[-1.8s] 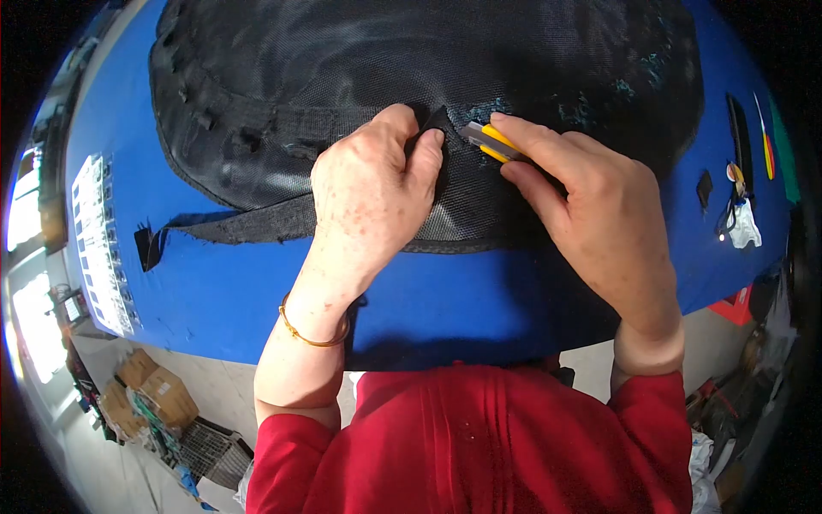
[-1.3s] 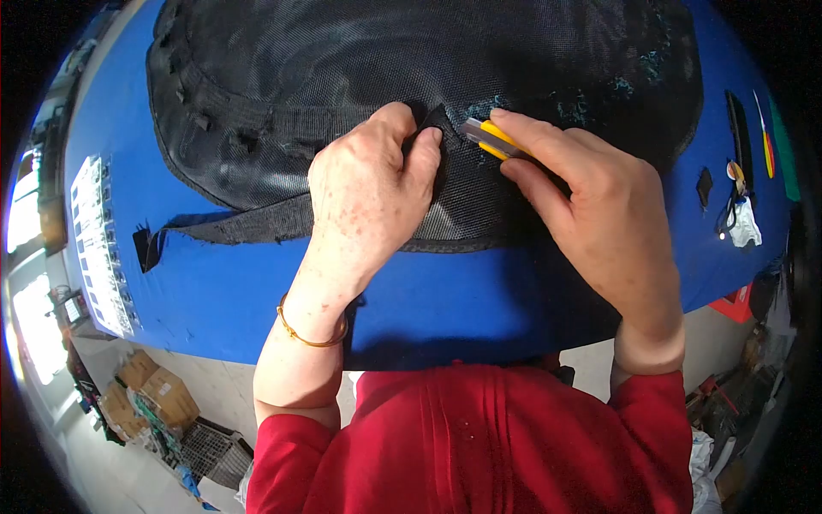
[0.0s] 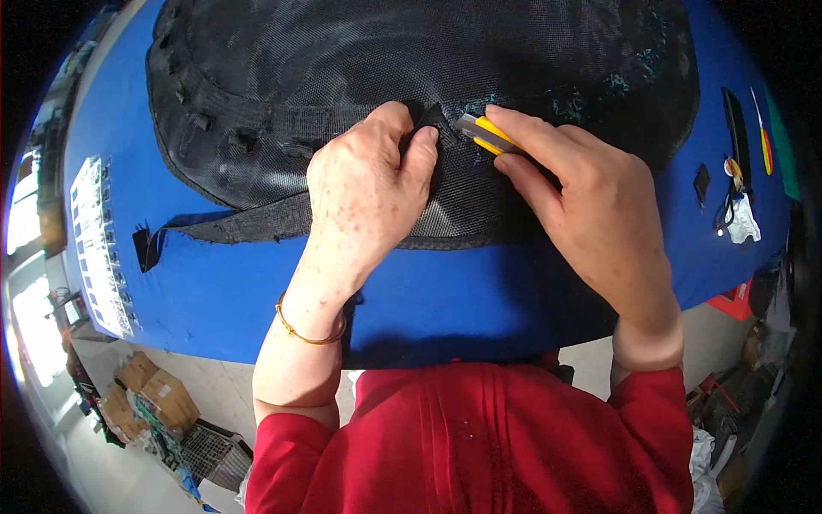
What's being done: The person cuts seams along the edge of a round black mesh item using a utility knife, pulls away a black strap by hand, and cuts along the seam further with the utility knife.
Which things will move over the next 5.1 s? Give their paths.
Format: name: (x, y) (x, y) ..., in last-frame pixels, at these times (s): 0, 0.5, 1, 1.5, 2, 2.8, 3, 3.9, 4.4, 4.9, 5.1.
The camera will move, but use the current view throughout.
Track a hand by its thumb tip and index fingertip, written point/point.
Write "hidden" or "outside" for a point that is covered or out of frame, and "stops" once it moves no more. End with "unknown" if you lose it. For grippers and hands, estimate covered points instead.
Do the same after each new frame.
yellow utility knife: (498, 140) (490, 135) (493, 143) (555, 95) (525, 87) (524, 93) stops
black webbing strap: (289, 217) (289, 217) (289, 217) (289, 217) (271, 222) stops
left hand: (430, 130)/(408, 143) (432, 132)/(405, 146) (428, 130)/(407, 144) (427, 131)/(406, 144) (457, 185)/(437, 178) outside outside outside/(479, 513) (498, 498)/(499, 493) (510, 479)/(517, 473) (516, 471)/(526, 463)
right hand: (519, 163)/(504, 116) (512, 159)/(494, 110) (515, 163)/(498, 118) (552, 117)/(544, 68) (519, 76)/(502, 68) (509, 79)/(496, 77) (507, 79)/(495, 79) (503, 78)/(493, 73) (505, 75)/(494, 69) (505, 76)/(494, 69) (501, 81)/(490, 74)

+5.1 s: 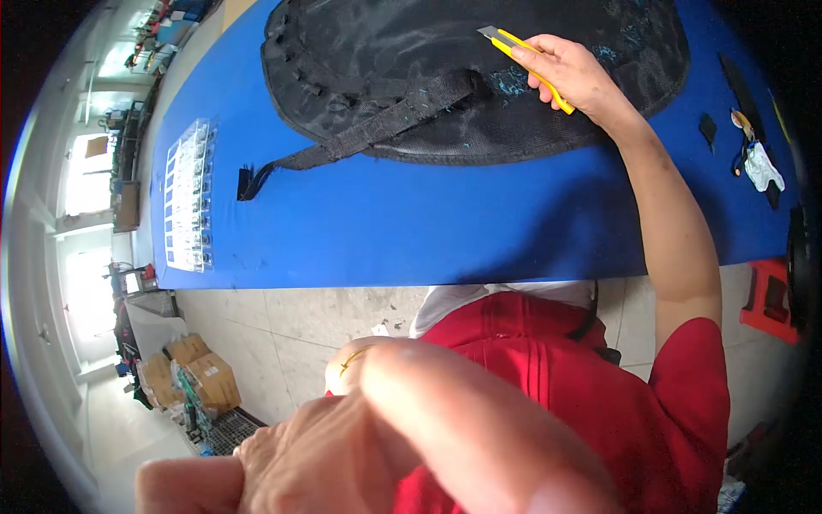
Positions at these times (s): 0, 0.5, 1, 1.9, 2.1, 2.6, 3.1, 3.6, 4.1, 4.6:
yellow utility knife: (529, 64) (528, 63) (527, 63) (547, 51) (547, 50) (553, 63) (549, 93) (544, 92) (540, 94) (540, 98)
round black mesh mat: (467, 48) (467, 48) (467, 48) (450, 58) (447, 66) (457, 74) stops
black webbing strap: (365, 134) (365, 134) (365, 134) (366, 163) (382, 165) (395, 172) stops
left hand: (551, 347)/(559, 320) outside/(591, 489) (512, 103)/(491, 93) (496, 136)/(464, 102) (523, 126)/(469, 106) (499, 110)/(482, 121) (495, 111)/(483, 124) stops
right hand: (510, 52)/(512, 57) (509, 52)/(512, 60) (511, 51)/(513, 63) (531, 39)/(536, 52) (533, 40)/(537, 48) (538, 58)/(530, 44) (554, 104)/(534, 80) (549, 100)/(527, 76) stops

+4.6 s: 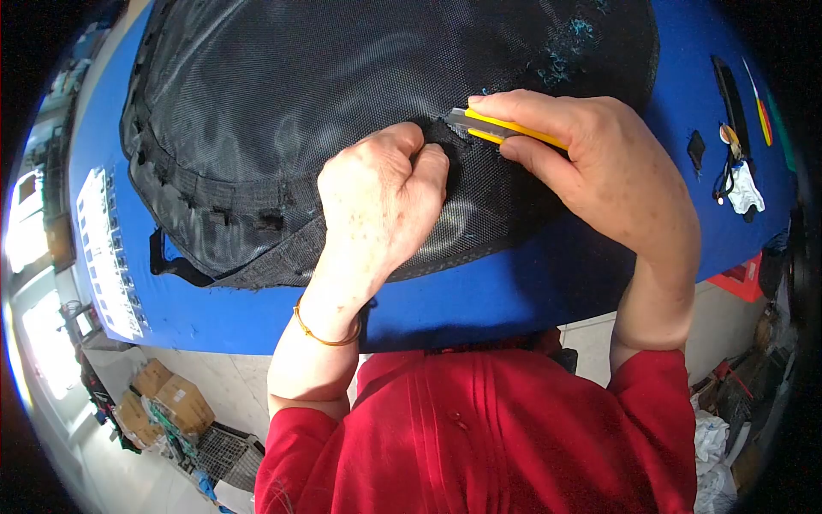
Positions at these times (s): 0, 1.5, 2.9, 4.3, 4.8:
yellow utility knife: (506, 131) (525, 135) (505, 128) (510, 134) (512, 137)
right hand: (512, 142)/(481, 104) (535, 148)/(502, 112) (506, 141)/(480, 101) (516, 147)/(486, 109) (519, 150)/(490, 115)

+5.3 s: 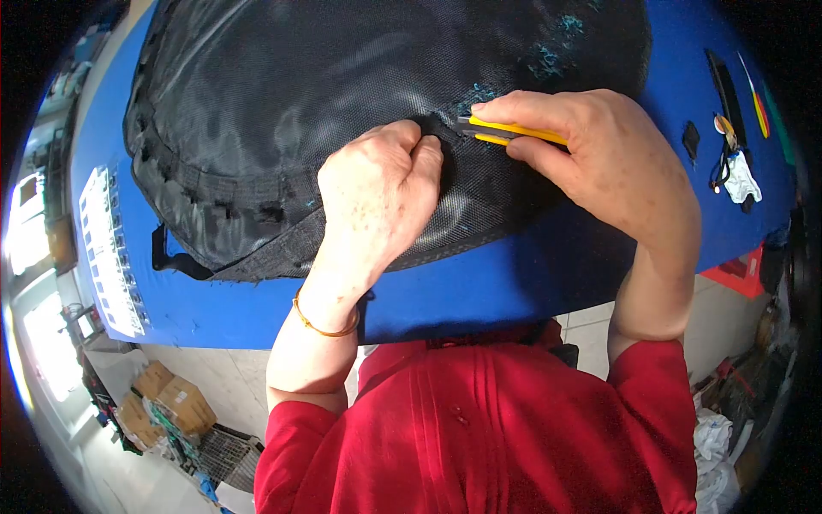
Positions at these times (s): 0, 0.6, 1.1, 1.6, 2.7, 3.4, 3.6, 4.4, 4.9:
yellow utility knife: (514, 132) (526, 140) (509, 124) (501, 125) (497, 127) (503, 132) (508, 134) (513, 126) (494, 119)
right hand: (521, 143)/(492, 110) (536, 151)/(507, 121) (519, 136)/(489, 101) (507, 135)/(479, 102) (504, 139)/(476, 105) (510, 144)/(482, 110) (516, 146)/(486, 115) (519, 141)/(488, 105) (498, 131)/(473, 96)

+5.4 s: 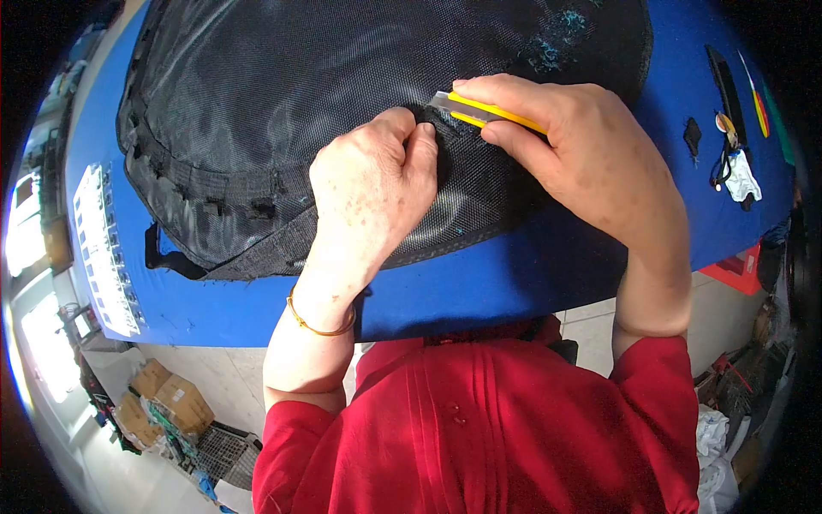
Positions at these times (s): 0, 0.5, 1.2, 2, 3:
yellow utility knife: (489, 116) (499, 123) (499, 120) (501, 124) (530, 130)
right hand: (494, 126)/(471, 89) (505, 137)/(479, 101) (510, 130)/(480, 94) (510, 134)/(483, 101) (537, 138)/(505, 105)

